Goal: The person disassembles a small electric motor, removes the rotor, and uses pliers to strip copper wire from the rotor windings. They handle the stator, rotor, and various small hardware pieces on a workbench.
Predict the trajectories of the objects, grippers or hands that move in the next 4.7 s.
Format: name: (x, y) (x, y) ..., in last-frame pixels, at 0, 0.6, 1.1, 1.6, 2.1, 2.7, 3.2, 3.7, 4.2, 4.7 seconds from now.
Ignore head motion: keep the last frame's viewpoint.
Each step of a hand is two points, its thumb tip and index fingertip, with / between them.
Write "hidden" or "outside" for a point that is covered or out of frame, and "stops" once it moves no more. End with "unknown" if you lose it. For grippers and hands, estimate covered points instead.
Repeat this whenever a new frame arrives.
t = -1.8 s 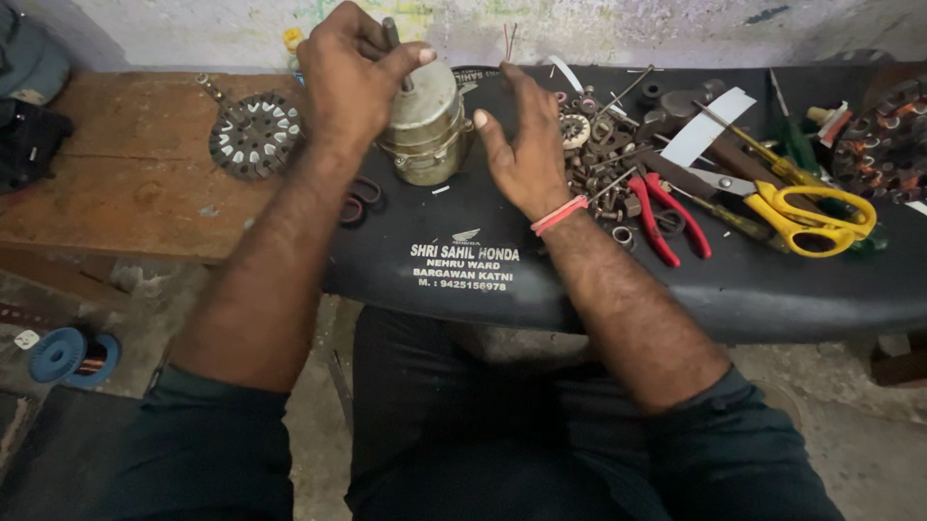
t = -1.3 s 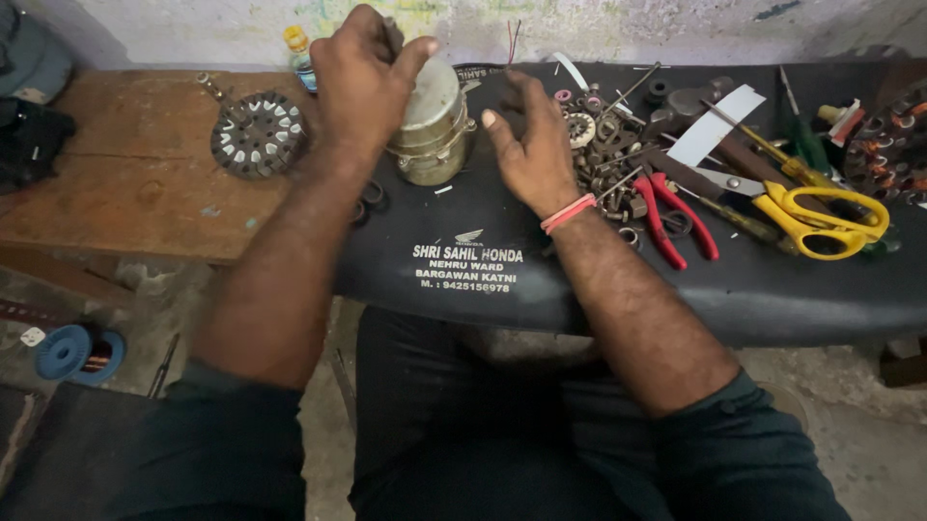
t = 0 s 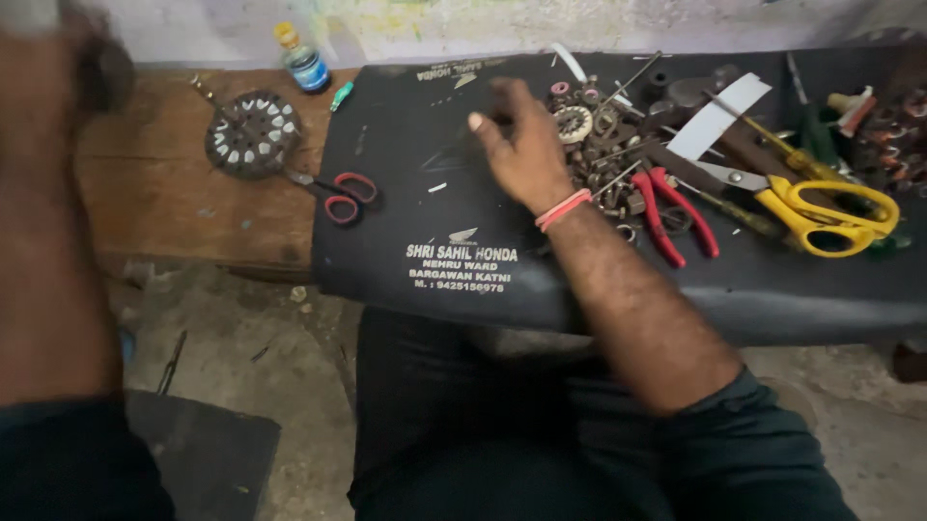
cylindrical metal motor housing: (90, 69) (116, 139) (92, 146) stops
copper-wound motor core with shaft: (892, 142) (892, 142) (722, 128) (581, 117) (463, 107) (460, 87) (457, 95) (455, 96) (456, 89) (460, 98)
small dark part with red wires: (498, 104) (634, 15) hidden hidden hidden hidden hidden hidden hidden hidden
left hand: (137, 74)/(110, 70) (123, 109)/(117, 121) (132, 159)/(88, 123) (408, 117)/(386, 64) (457, 64)/(473, 63) (452, 64)/(472, 83) (451, 64)/(472, 83) (450, 69)/(470, 86) (446, 65)/(474, 70) (452, 68)/(473, 84)
right hand: (476, 118)/(495, 83) (605, 56)/(637, 15) unknown

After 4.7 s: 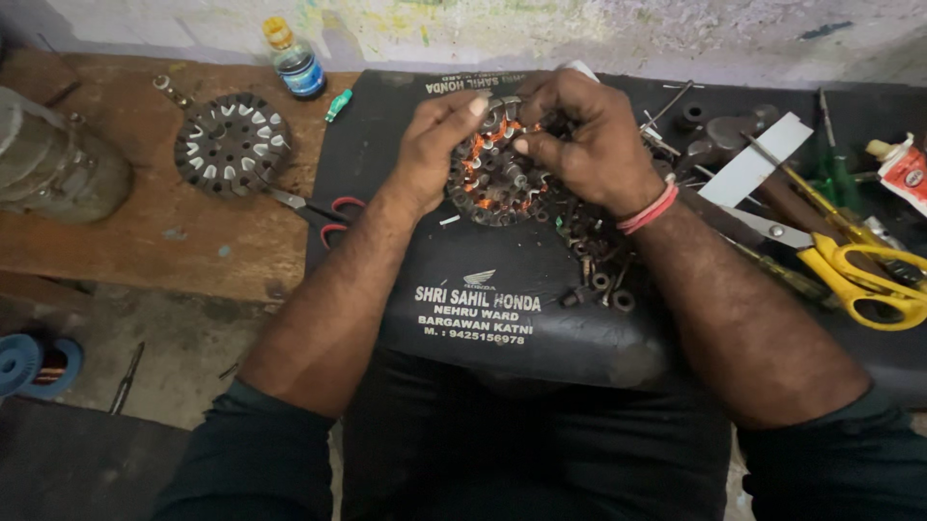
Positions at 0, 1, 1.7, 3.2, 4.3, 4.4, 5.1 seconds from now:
copper-wound motor core with shaft: (501, 165) (505, 163) (506, 156) (504, 160) (484, 122) stops
left hand: (479, 103)/(499, 118) (478, 102)/(499, 101) (467, 100)/(495, 110) (507, 150)/(483, 101) (450, 103)/(448, 67) stops
right hand: (523, 146)/(536, 123) (529, 134)/(526, 106) (524, 146)/(535, 76) (540, 220)/(527, 175) (525, 197)/(512, 157) (524, 195)/(513, 160) (520, 176)/(520, 158)

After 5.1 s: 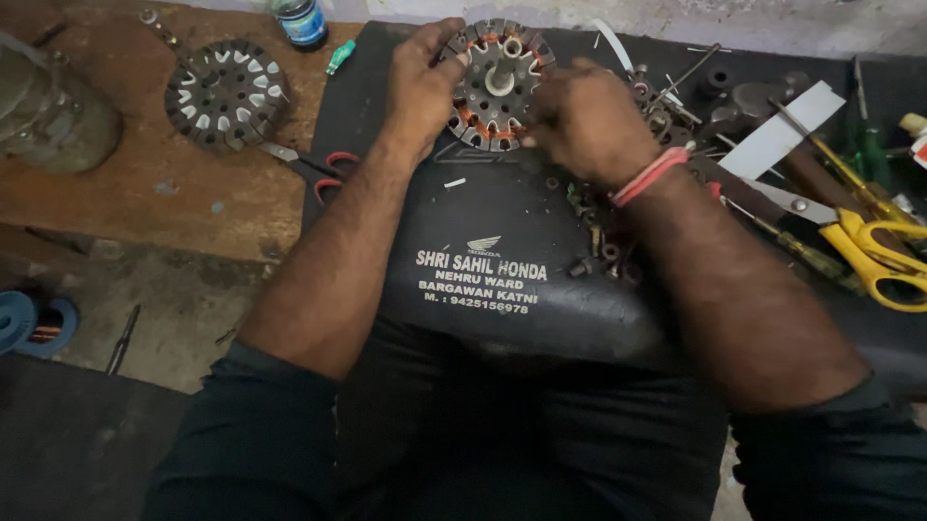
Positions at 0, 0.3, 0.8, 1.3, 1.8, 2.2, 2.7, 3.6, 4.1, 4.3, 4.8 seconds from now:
red-handled pliers: hidden hidden hidden hidden hidden hidden hidden (745, 230) (714, 213) (713, 214) (832, 172)
left hand: (464, 60)/(462, 18) (500, 96)/(487, 14) (506, 51)/(458, 38) (499, 42)/(468, 54) (500, 43)/(471, 55) (499, 51)/(463, 30) (511, 70)/(465, 6) (508, 64)/(472, 16) (506, 66)/(472, 19) (509, 72)/(476, 17) (509, 81)/(481, 9)
right hand: (532, 142)/(532, 122) (546, 128)/(547, 115) (560, 104)/(564, 90) (547, 105)/(552, 91) (556, 108)/(555, 96) (565, 117)/(567, 114) (575, 109)/(575, 105) (727, 58)/(717, 39) (719, 279)/(747, 238) (707, 275)/(727, 221) (833, 207)/(818, 195)

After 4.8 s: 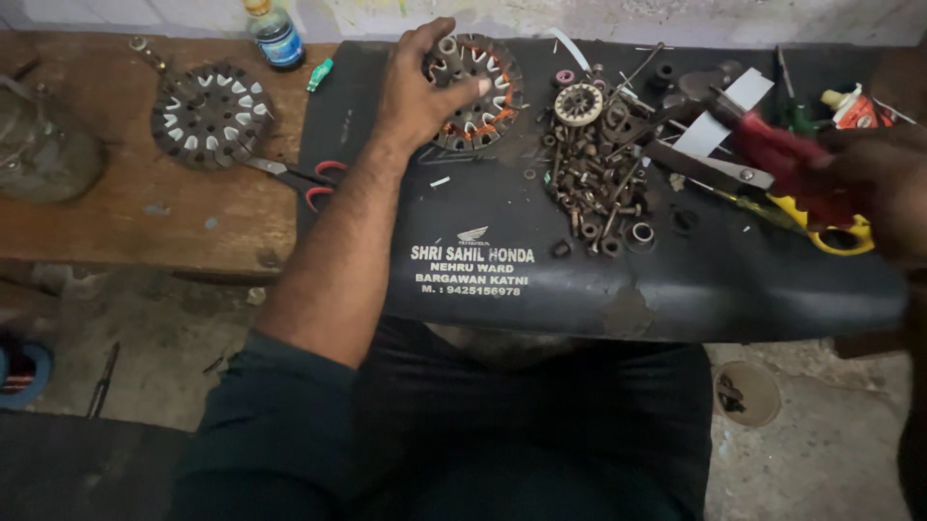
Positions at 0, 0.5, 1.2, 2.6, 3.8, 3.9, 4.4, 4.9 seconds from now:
copper-wound motor core with shaft: (468, 93) (473, 94) (469, 89) (462, 89) (490, 77) (488, 77) (496, 82) (499, 85)
red-handled pliers: (768, 142) (643, 134) hidden (661, 124) stops
left hand: (480, 87)/(449, 24) (483, 87)/(443, 30) (483, 83)/(436, 29) (437, 18)/(451, 63) (466, 50)/(487, 37) (471, 53)/(490, 39) (484, 62)/(500, 45) (485, 68)/(500, 50)
right hand: (774, 176)/(762, 167) (643, 157)/(636, 170) (574, 139)/(596, 115) (491, 102)/(507, 51) (522, 65)/(521, 45) (522, 64)/(519, 46) (541, 56)/(537, 60) (552, 59)/(542, 57)

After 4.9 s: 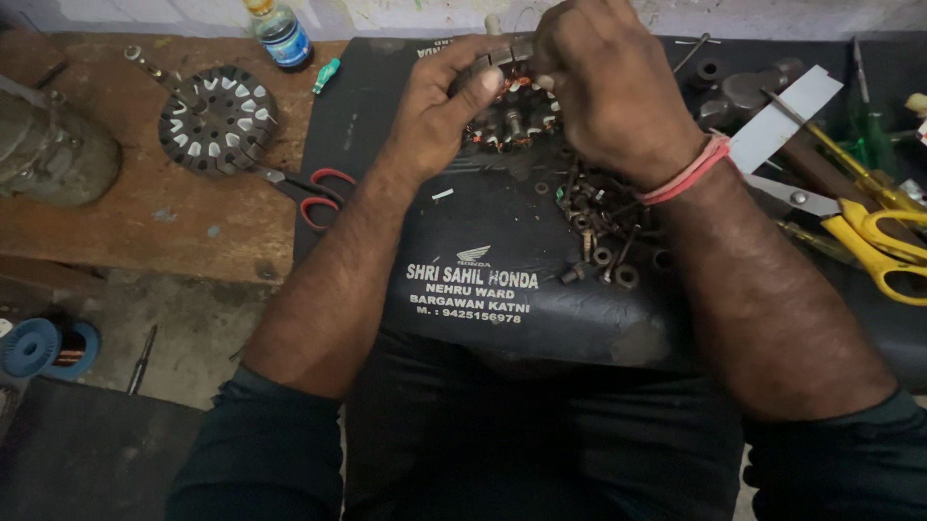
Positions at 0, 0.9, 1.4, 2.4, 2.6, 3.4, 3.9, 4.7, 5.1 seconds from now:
copper-wound motor core with shaft: (510, 95) (529, 83) (542, 91) (529, 103) (521, 102) (516, 97) (510, 96) (541, 100) (532, 102)
left hand: (495, 77)/(514, 53) (501, 72)/(505, 20) (531, 64)/(531, 42) (521, 60)/(525, 29) (526, 60)/(520, 29) (488, 56)/(494, 4) (482, 43)/(482, 52) (522, 83)/(547, 42) (522, 93)/(548, 45)
right hand: (568, 69)/(555, 68) (549, 87)/(552, 49) (555, 95)/(557, 54) (548, 105)/(555, 61) (547, 104)/(553, 67) (562, 91)/(559, 51) (565, 88)/(559, 44) (575, 79)/(579, 61) (607, 56)/(595, 69)

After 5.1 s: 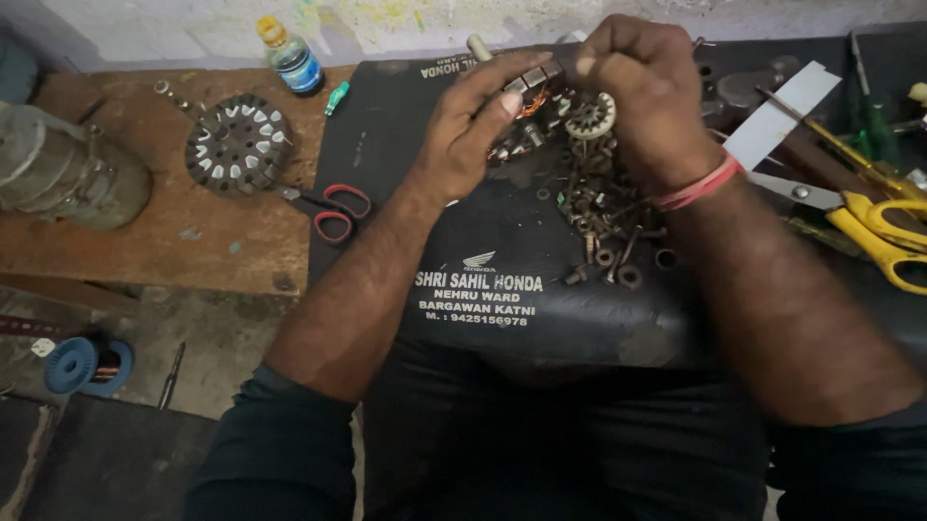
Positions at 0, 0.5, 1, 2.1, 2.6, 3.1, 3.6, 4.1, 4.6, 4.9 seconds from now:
copper-wound motor core with shaft: (524, 107) (526, 113) (519, 106) (531, 112) (530, 111) (524, 107) (516, 104) (522, 101) (514, 95) (495, 86)
left hand: (514, 99)/(538, 52) (517, 112)/(537, 71) (509, 95)/(535, 63) (533, 135)/(552, 85) (528, 128)/(546, 78) (524, 120)/(541, 73) (518, 105)/(533, 63) (520, 105)/(534, 63) (495, 77)/(511, 46) (471, 67)/(490, 41)
right hand: (593, 59)/(583, 72) (598, 43)/(608, 80) (600, 58)/(601, 90) (633, 28)/(642, 6) (583, 81)/(595, 83) (581, 82)/(591, 88) (573, 106)/(579, 101) (586, 63)/(593, 74) (657, 4)/(653, 25) (555, 139)/(564, 130)

